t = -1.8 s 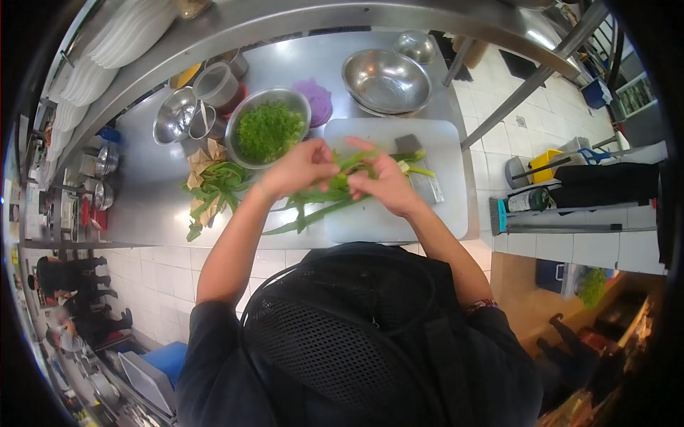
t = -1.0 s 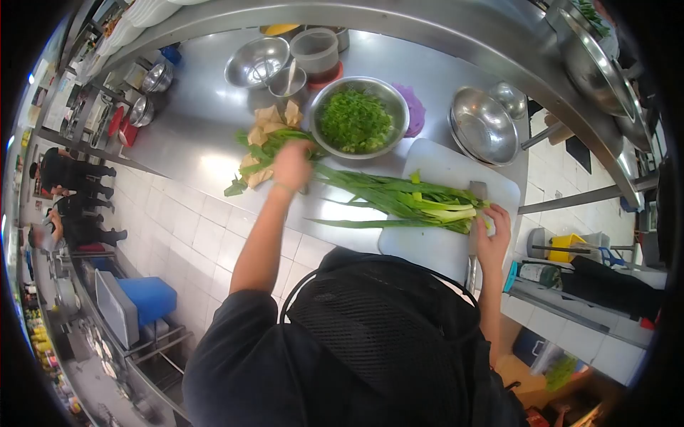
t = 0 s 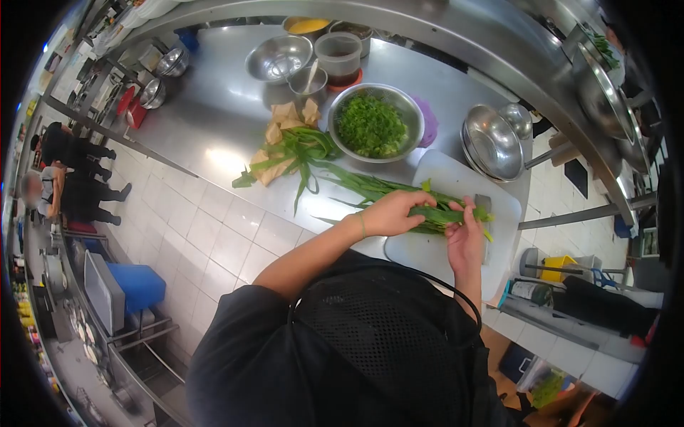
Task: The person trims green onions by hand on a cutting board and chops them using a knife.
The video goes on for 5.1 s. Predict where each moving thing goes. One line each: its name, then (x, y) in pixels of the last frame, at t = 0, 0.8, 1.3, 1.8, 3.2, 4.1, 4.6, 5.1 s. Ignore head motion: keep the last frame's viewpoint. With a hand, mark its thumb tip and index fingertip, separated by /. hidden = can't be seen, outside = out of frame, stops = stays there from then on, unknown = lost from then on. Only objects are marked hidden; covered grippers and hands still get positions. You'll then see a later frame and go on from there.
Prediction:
bunch of green onions: (411, 208) (414, 202) (414, 202) (414, 202) (457, 217) (441, 210) stops
left hand: (420, 214)/(428, 197) (303, 111)/(305, 106) (440, 182)/(448, 170) (459, 199)/(459, 206) (471, 198)/(469, 187) (448, 234)/(463, 196) (444, 235)/(463, 198) (443, 238)/(465, 198)
right hand: (467, 206)/(464, 197) (490, 231)/(510, 222) (438, 193)/(447, 171) (451, 203)/(452, 192) (513, 233)/(516, 227) (512, 233)/(518, 221) (483, 224)/(482, 214) (479, 217)/(476, 209)

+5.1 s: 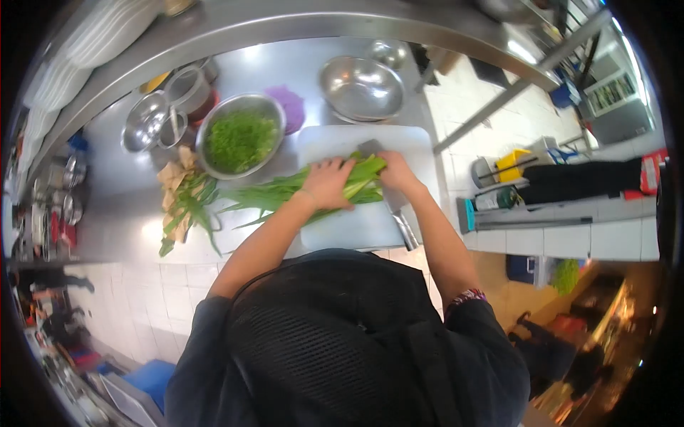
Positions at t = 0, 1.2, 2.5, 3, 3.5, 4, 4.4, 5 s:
crumpled brown paper towel: (170, 174) (146, 174) (131, 177) (131, 177) (131, 177) (131, 177) (135, 175) (116, 194)
small handful of green onion stalks: hidden (176, 191) (301, 192) (262, 181) (299, 182) (293, 186) (315, 206) (249, 179)
left hand: (350, 206)/(353, 157) (130, 169)/(127, 165) (161, 197)/(158, 191) (194, 201)/(188, 191) (162, 193)/(162, 187) (190, 179)/(190, 171) (149, 185)/(147, 180) (178, 192)/(178, 176)
right hand: (381, 166)/(375, 160) (324, 160)/(324, 151) (260, 192)/(262, 188) (191, 201)/(189, 192) (232, 183)/(230, 183) (228, 199)/(230, 198) (273, 189)/(273, 197) (188, 204)/(187, 177)

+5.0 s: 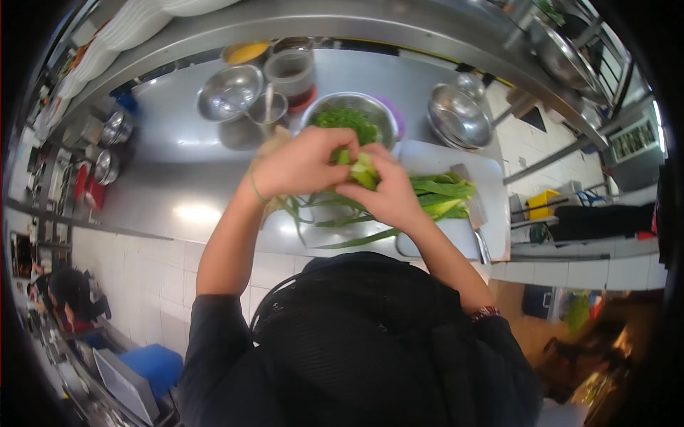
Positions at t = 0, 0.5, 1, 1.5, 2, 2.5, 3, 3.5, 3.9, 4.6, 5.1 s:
bunch of green onions: (422, 199) (422, 199) (422, 199) (422, 199) (422, 199) (407, 202) (396, 199) (402, 198) stops
crumpled brown paper towel: (274, 144) (363, 222) (351, 197) (539, 205) (540, 195) hidden hidden hidden hidden hidden hidden
small handful of green onion stalks: (358, 176) (413, 212) (430, 230) (433, 223) (436, 216) (396, 197) hidden hidden hidden hidden hidden
wilted green onion leaf scraps: (234, 230) (234, 230) (234, 230) (234, 230) (234, 230) (234, 230) (234, 230) (234, 230) (234, 230) (234, 230) (250, 191)
left hand: (346, 168)/(349, 151) (375, 184)/(379, 181) (332, 212)/(328, 205) (537, 201)/(536, 196) (487, 218)/(489, 195) (427, 207)/(417, 194) (432, 194)/(440, 177) (244, 195)/(243, 185) (248, 198)/(249, 189) (229, 233)/(221, 227) (241, 202)/(236, 194)
right hand: (347, 184)/(352, 156) (470, 179)/(460, 179) (496, 201)/(491, 202) (477, 206)/(475, 195) (489, 204)/(486, 199) (455, 167)/(451, 168) (472, 179)/(463, 174) (462, 191)/(462, 186) (325, 200)/(319, 187) (473, 187)/(468, 186) (473, 190)/(476, 187)

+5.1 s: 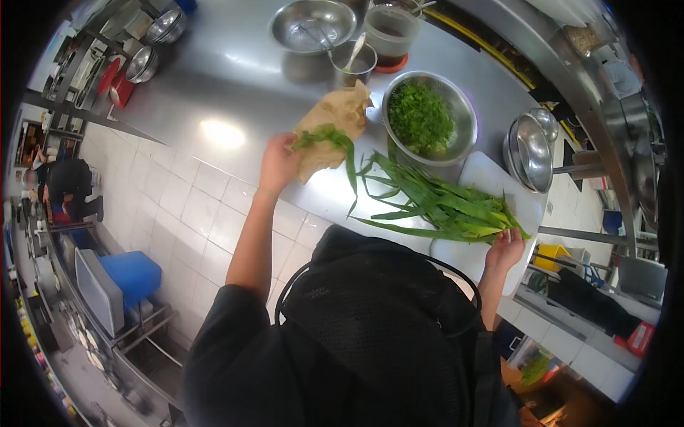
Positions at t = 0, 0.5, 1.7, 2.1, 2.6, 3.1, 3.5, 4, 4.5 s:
long brown paper towel: (329, 130) (332, 125) (329, 124) (361, 148) (505, 245) (542, 262) hidden hidden hidden
wilted green onion leaf scraps: (307, 139) (331, 142) (342, 135) (379, 152) hidden hidden hidden hidden hidden
left hand: (293, 147)/(290, 137) (297, 158)/(306, 150) (324, 129)/(326, 111) (361, 142)/(371, 138) (527, 248)/(531, 243) (535, 248)/(527, 248) (518, 228)/(509, 205) (494, 244)/(505, 201) (511, 200)/(501, 187)
right hand: (518, 229)/(520, 227) (509, 243)/(514, 244) (493, 249)/(501, 248) (489, 253)/(497, 243) (515, 264)/(523, 262) (561, 272)/(556, 269) (543, 254)/(543, 252) (524, 232)/(524, 229) (522, 220)/(524, 212)

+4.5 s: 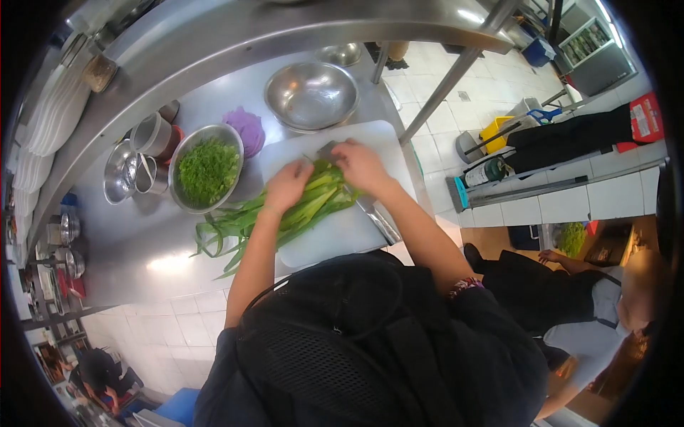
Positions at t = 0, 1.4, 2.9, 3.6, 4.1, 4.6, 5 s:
steel cleaver: (364, 200) (368, 185) (379, 191) (375, 204) (369, 197) (364, 188) (366, 180)
left hand: (305, 161)/(299, 156) (353, 187)/(351, 173) (345, 180)/(348, 178) (348, 180)/(350, 175) (346, 181)/(347, 174) stops
right hand: (337, 165)/(333, 156) (385, 221)/(384, 204) (391, 224)/(396, 209) (390, 242)/(395, 225) (385, 235)/(389, 224) (381, 226)/(386, 215) (378, 214)/(386, 201)

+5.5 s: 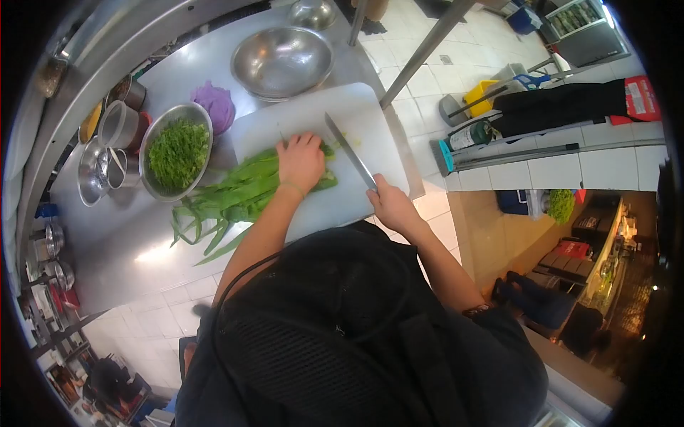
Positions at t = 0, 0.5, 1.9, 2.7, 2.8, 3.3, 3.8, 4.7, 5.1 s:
bunch of green onions: (256, 184) (254, 186) (252, 188) (248, 192) stops
steel cleaver: (352, 155) (346, 157) (326, 149) (334, 160) (336, 171) (330, 174) (318, 152) (319, 148) (330, 177)
left hand: (317, 147)/(317, 142) (314, 152)/(315, 144) (315, 154)/(312, 148) (307, 156)/(306, 146) stops
right hand: (369, 189)/(376, 182) (366, 198)/(373, 189) (346, 185)/(353, 175) (356, 200)/(361, 189) (356, 207)/(362, 196) (348, 205)/(354, 195) (339, 190)/(347, 179) (338, 180)/(343, 166) (350, 216)/(355, 203)

